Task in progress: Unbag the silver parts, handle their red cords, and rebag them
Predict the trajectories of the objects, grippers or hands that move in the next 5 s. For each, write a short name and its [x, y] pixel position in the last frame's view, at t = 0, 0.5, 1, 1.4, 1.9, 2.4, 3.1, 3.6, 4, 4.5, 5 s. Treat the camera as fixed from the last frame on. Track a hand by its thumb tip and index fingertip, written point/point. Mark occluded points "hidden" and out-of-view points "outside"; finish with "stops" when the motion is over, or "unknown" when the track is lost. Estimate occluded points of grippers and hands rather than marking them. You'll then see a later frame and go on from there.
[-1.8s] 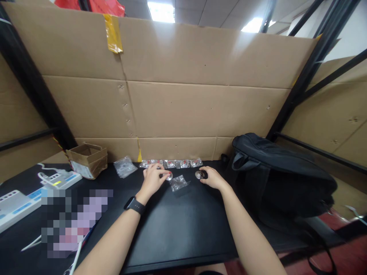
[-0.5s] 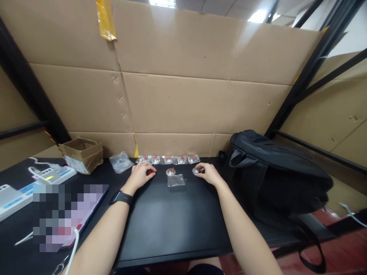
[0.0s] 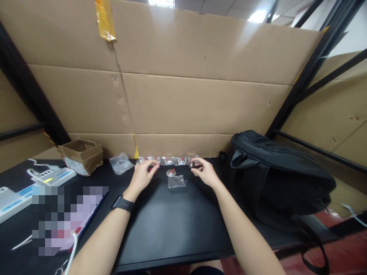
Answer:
silver disc: [192, 165] [176, 170] [175, 171] [174, 173] [174, 173] [177, 175] [187, 172] [189, 178] [190, 178] [184, 170] [180, 169]
short red cord piece: [157, 165] [171, 170] [172, 171] [171, 172] [172, 173] [176, 176] [189, 170] [191, 176] [193, 177] [188, 170] [183, 169]
left hand: [159, 166]/[160, 165] [172, 172]/[172, 167] [173, 173]/[174, 172] [172, 173]/[174, 173] [175, 174]/[175, 174] [173, 172]/[176, 170] [172, 175]/[179, 171] [171, 173]/[175, 175] [170, 172]/[174, 169] [171, 174]/[176, 168] [169, 167]/[168, 165]
right hand: [192, 170]/[191, 162] [177, 179]/[178, 166] [176, 181]/[176, 166] [174, 181]/[176, 168] [178, 174]/[177, 174] [179, 173]/[178, 175] [191, 167]/[190, 168] [191, 178]/[189, 176] [192, 177]/[192, 178] [188, 170]/[188, 172] [184, 169]/[183, 171]

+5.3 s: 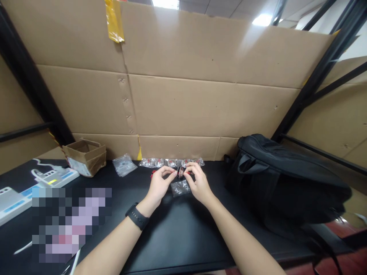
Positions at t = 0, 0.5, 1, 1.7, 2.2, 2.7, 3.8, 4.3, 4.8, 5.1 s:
silver disc with red stem: [177, 173] [180, 176] [192, 182] [190, 193] [189, 192] [182, 184] [181, 184] [180, 182] [179, 180] [180, 179]
silver disc: [181, 173] [182, 176] [194, 181] [191, 191] [190, 190] [184, 184] [182, 183] [182, 182] [180, 179] [181, 178]
small clear plastic bag: [181, 188] [181, 188] [185, 188] [180, 183] [178, 180] [177, 179] [178, 179] [179, 185] stops
short red cord piece: [185, 173] [185, 176] [196, 181] [192, 189] [191, 188] hidden hidden hidden hidden hidden
left hand: [177, 173]/[175, 172] [179, 175]/[175, 172] [183, 197]/[183, 194] [182, 192]/[180, 190] [177, 187]/[178, 192] [175, 186]/[178, 187] [177, 189]/[181, 179] [179, 194]/[182, 177] [178, 197]/[179, 174] [178, 195]/[179, 173]
right hand: [186, 174]/[185, 175] [183, 179]/[180, 170] [190, 188]/[188, 179] [191, 202]/[190, 194] [188, 200]/[187, 193] [181, 191]/[183, 187] [181, 189]/[182, 184] [181, 186]/[182, 180] stops

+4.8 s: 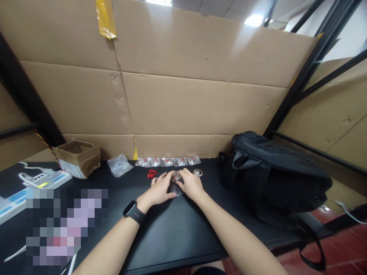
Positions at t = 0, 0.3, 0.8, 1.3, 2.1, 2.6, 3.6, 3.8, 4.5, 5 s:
silver disc with red stem: [175, 178] [177, 177] [176, 179] [177, 177] [178, 179] [176, 179] [181, 161] hidden hidden hidden
silver disc: [177, 177] [178, 176] [177, 178] [178, 177] [179, 179] [177, 179] [182, 161] hidden hidden hidden
small clear plastic bag: [175, 184] [177, 183] [176, 182] [176, 178] [178, 180] [176, 179] [183, 161] [193, 160] stops
silver disc: hidden hidden hidden hidden hidden hidden hidden [188, 162] [196, 172] [189, 165]
short red cord piece: hidden hidden hidden hidden hidden hidden hidden hidden [153, 173] [166, 172]
left hand: [175, 195]/[175, 172] [175, 192]/[176, 171] [168, 183]/[171, 179] [171, 179]/[171, 186] [177, 189]/[180, 177] [174, 180]/[175, 180] [139, 174]/[142, 169] [147, 176]/[152, 171] [151, 173]/[152, 176] [165, 172]/[166, 170]
right hand: [178, 182]/[178, 176] [177, 184]/[178, 177] [184, 185]/[180, 179] [185, 179]/[184, 175] [186, 187]/[177, 173] [180, 179]/[176, 175] [180, 162]/[182, 156] [186, 164]/[186, 160] [198, 176]/[193, 168] [189, 171]/[188, 161]

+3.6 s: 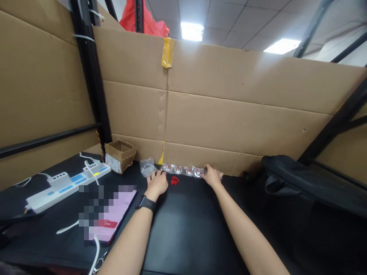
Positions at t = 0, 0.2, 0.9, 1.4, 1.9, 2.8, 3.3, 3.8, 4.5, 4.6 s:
small clear plastic bag: [203, 173] [214, 174] stops
silver disc: hidden [210, 176] [218, 188] [214, 180] [202, 184] [200, 186] [200, 187] [200, 185] [200, 189] [199, 189]
short red cord piece: hidden hidden [177, 180] [192, 181] [198, 185] [197, 186] [196, 187] [197, 185] [201, 188] [200, 189]
left hand: [165, 179]/[167, 174] [171, 182]/[176, 178] [176, 180]/[176, 183] [191, 182]/[191, 180] [201, 187]/[200, 186] [200, 187]/[199, 187] [197, 186]/[198, 186] [197, 184]/[197, 184] [197, 188]/[198, 189] [197, 188]/[198, 189]
right hand: [202, 174]/[204, 168] [208, 178]/[208, 173] [220, 193]/[215, 183] [214, 186]/[213, 175] [202, 192]/[202, 178] [200, 193]/[201, 179] [200, 195]/[202, 180] [203, 191]/[200, 185] [201, 190]/[199, 193] [200, 190]/[198, 192]

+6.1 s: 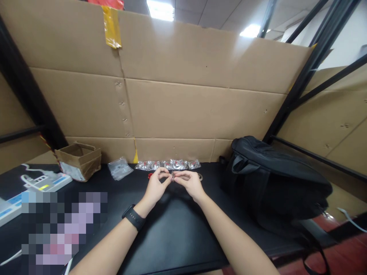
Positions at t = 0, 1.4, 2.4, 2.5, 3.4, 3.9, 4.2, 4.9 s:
silver disc: [173, 176] [172, 177] [181, 183] stops
short red cord piece: [174, 176] [174, 177] [182, 181] [183, 182] [182, 183] hidden hidden hidden
silver disc: hidden hidden hidden hidden [197, 177] [175, 176] [172, 178] [172, 177]
short red cord piece: hidden hidden [154, 178] [154, 179] [171, 179] stops
left hand: [173, 177]/[169, 173] [174, 177]/[175, 179] [151, 175]/[153, 174] [152, 180]/[152, 180] [172, 180]/[172, 181] [174, 177]/[175, 177] stops
right hand: [175, 180]/[175, 176] [175, 179]/[175, 178] [184, 179]/[183, 179] [183, 179]/[184, 179] [199, 181]/[196, 173] [176, 183]/[177, 172] [175, 185]/[174, 174] [173, 183]/[173, 176]

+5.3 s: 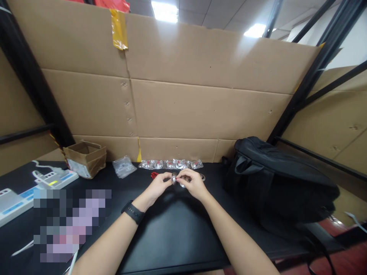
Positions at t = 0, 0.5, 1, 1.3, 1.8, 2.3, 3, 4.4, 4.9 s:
silver disc: [183, 184] [183, 184] [184, 184] [183, 183] [181, 177] [176, 175] [177, 177] [189, 168] [193, 176]
short red cord piece: hidden hidden [186, 182] [185, 181] [183, 176] [179, 175] [182, 178] hidden [195, 174]
silver disc: [174, 179] [177, 184] [176, 185] [175, 184] [174, 178] [174, 175] [176, 178] [188, 169] [191, 176]
short red cord piece: [176, 179] [177, 181] [174, 182] [173, 182] [171, 175] [171, 174] [173, 178] [185, 170] hidden
small clear plastic bag: hidden hidden hidden hidden hidden hidden hidden [153, 161] [180, 179]
left hand: [177, 180]/[177, 182] [177, 181]/[177, 182] [175, 182]/[174, 184] [174, 181]/[174, 182] [172, 175]/[173, 176] [173, 173]/[173, 175] [165, 171]/[164, 173] [154, 166]/[157, 165] [178, 189]/[186, 187]
right hand: [177, 179]/[176, 178] [179, 180]/[177, 180] [186, 183]/[185, 177] [186, 182]/[184, 183] [184, 176]/[183, 177] [179, 174]/[179, 175] [175, 180]/[176, 172] [187, 170]/[189, 164] [190, 181]/[191, 174]

